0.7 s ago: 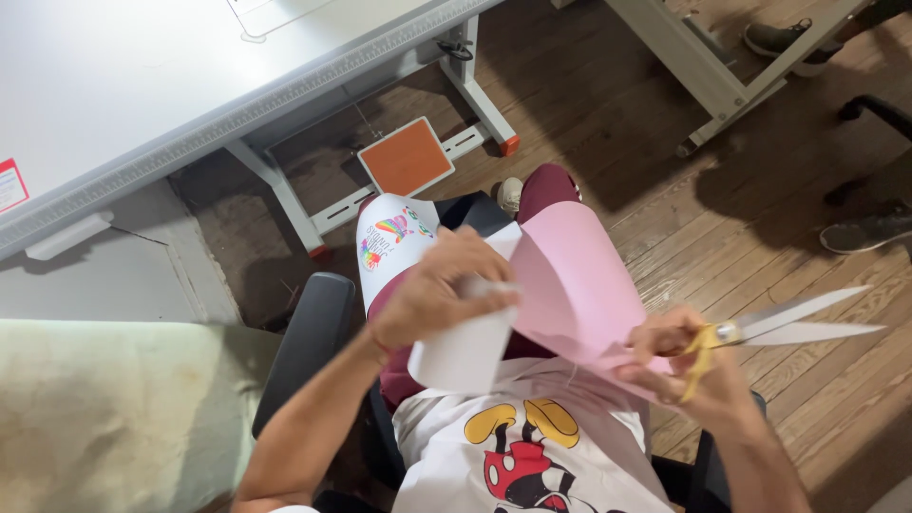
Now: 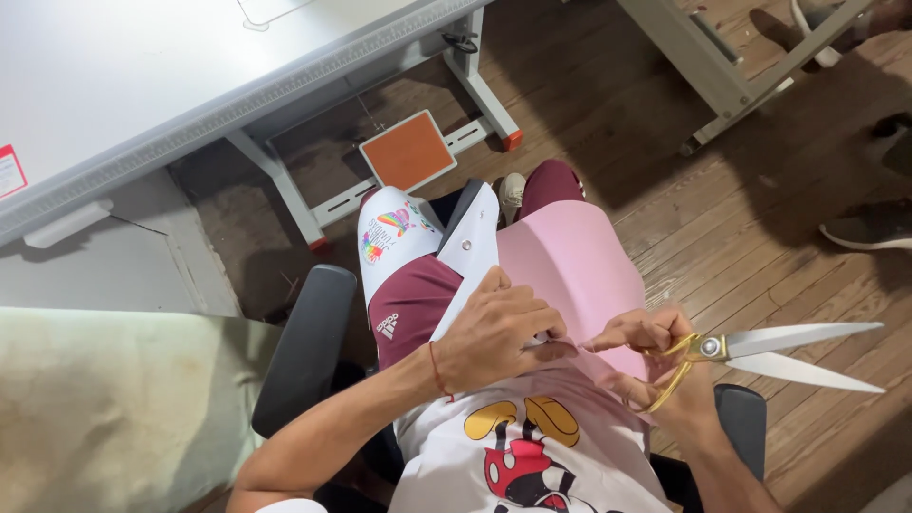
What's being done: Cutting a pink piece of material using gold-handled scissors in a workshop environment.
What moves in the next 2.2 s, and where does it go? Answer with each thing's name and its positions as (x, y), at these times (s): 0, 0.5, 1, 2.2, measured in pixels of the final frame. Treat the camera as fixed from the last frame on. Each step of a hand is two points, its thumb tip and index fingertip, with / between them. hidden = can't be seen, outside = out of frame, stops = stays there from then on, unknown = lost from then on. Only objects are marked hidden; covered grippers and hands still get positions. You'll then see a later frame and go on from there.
gold-handled scissors: (730, 349) (764, 318) (767, 287) (715, 271)
pink sheet of material: (574, 285) (571, 287) (574, 288) (552, 281)
left hand: (572, 356)/(554, 341) (570, 358)/(560, 339) (562, 354)/(547, 343) (526, 315)/(521, 309)
right hand: (601, 387)/(648, 344) (630, 361)/(675, 333) (659, 332)/(688, 307) (589, 308)/(627, 273)

